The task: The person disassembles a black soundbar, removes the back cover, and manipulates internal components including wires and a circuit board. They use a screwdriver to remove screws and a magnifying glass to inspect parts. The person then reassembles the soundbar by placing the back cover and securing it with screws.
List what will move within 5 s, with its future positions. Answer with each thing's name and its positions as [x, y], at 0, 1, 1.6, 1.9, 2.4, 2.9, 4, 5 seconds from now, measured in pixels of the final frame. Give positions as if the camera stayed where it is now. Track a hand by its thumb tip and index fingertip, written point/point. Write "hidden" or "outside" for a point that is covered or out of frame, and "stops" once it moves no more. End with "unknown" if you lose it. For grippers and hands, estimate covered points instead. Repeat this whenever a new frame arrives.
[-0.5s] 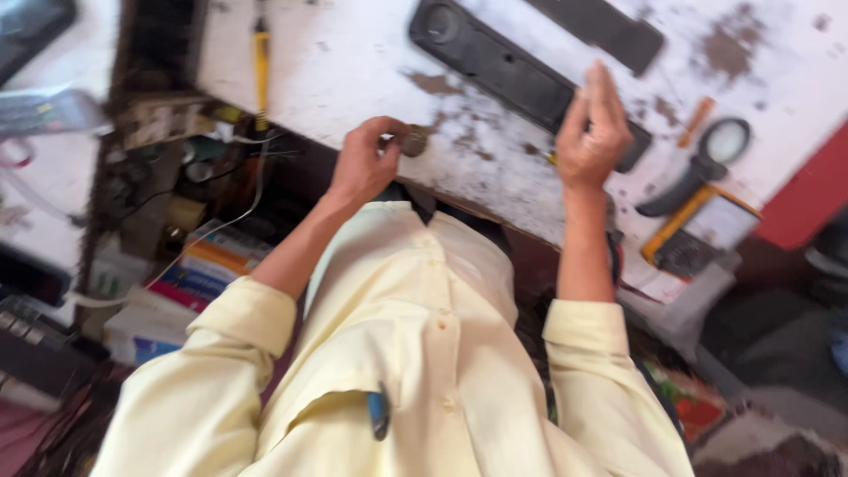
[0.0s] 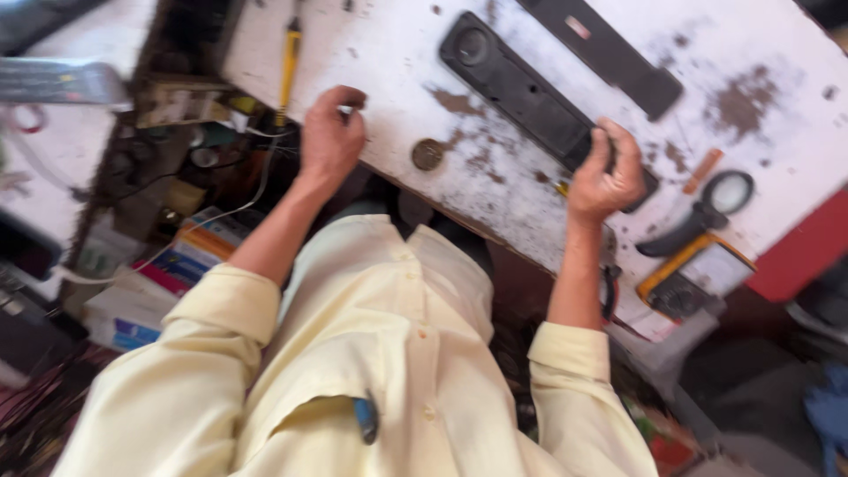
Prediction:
left hand: [353, 111]/[361, 100] [371, 113]/[379, 108] [371, 115]/[379, 109] [371, 115]/[379, 108] [371, 116]/[378, 110] [371, 118]/[378, 111] [371, 118]/[379, 111] [330, 46]/[328, 42]
right hand: [600, 125]/[608, 120] [603, 130]/[606, 118] [598, 130]/[607, 118] [598, 127]/[604, 115] [599, 126]/[606, 115] [602, 121]/[607, 112] [592, 116]/[597, 125] [599, 120]/[595, 142]

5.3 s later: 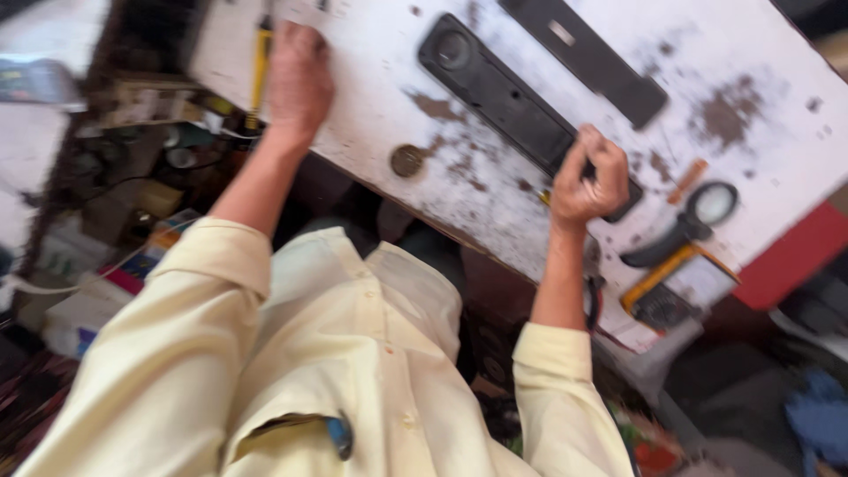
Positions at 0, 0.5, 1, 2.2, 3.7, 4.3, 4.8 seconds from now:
black soundbar body with exposed speakers: [529, 117] [529, 117] [531, 114] [537, 116] [544, 135] [549, 116] [550, 123]
left hand: [319, 48]/[319, 45] [295, 35]/[299, 27] [455, 91]/[460, 92] [498, 138]/[515, 70] [504, 145]/[522, 91] [518, 138]/[535, 76] [516, 139]/[535, 79]
right hand: [586, 131]/[584, 151] [579, 127]/[584, 148] [572, 132]/[582, 145] [584, 131]/[587, 148] [592, 136]/[589, 143] [574, 100]/[579, 116] [552, 97]/[557, 110]

